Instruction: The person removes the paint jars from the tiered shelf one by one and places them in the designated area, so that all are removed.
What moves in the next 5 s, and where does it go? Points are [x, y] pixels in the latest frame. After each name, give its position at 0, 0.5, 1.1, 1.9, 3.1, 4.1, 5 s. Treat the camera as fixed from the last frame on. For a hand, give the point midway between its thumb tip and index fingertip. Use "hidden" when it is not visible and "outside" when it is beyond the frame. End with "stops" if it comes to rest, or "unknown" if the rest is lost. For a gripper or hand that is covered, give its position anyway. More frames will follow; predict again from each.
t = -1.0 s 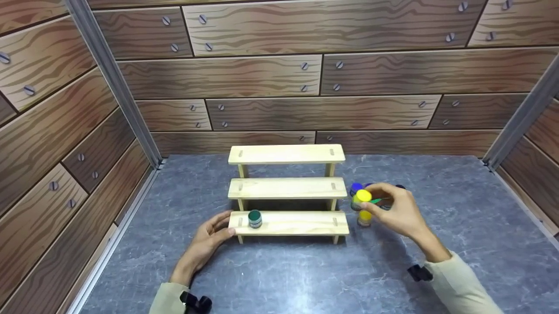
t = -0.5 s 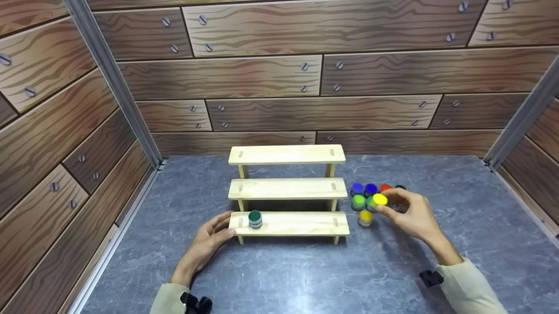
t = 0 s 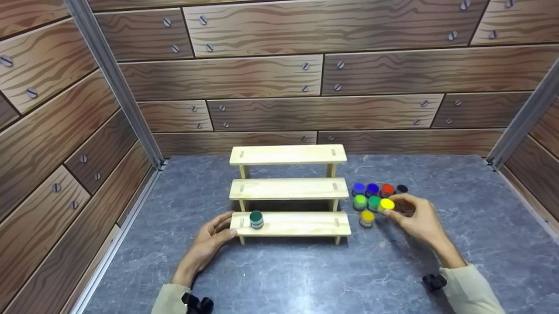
bright yellow-lidded paint jar: [386, 206] [385, 211] [383, 217] stops
right hand: [389, 208] [390, 213] [389, 220] [389, 209] [317, 204] [267, 218] [265, 221]

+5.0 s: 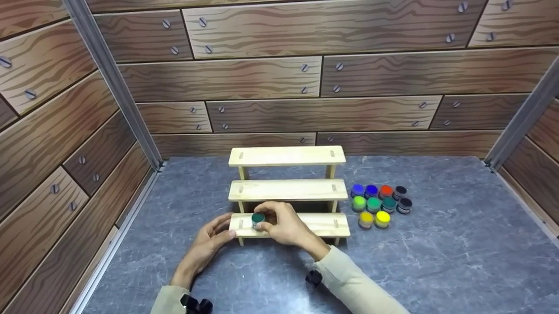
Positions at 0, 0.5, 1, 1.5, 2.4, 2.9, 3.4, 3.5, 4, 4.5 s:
dark green-lidded paint jar: [258, 221] [275, 219] [303, 215] [334, 211] [377, 206] [394, 207] [400, 213] [401, 214] [399, 219] [398, 219]
right hand: [264, 222] [282, 221] [308, 217] [339, 214] [383, 207] [398, 208] [404, 214] [404, 216] [404, 220] [402, 220]

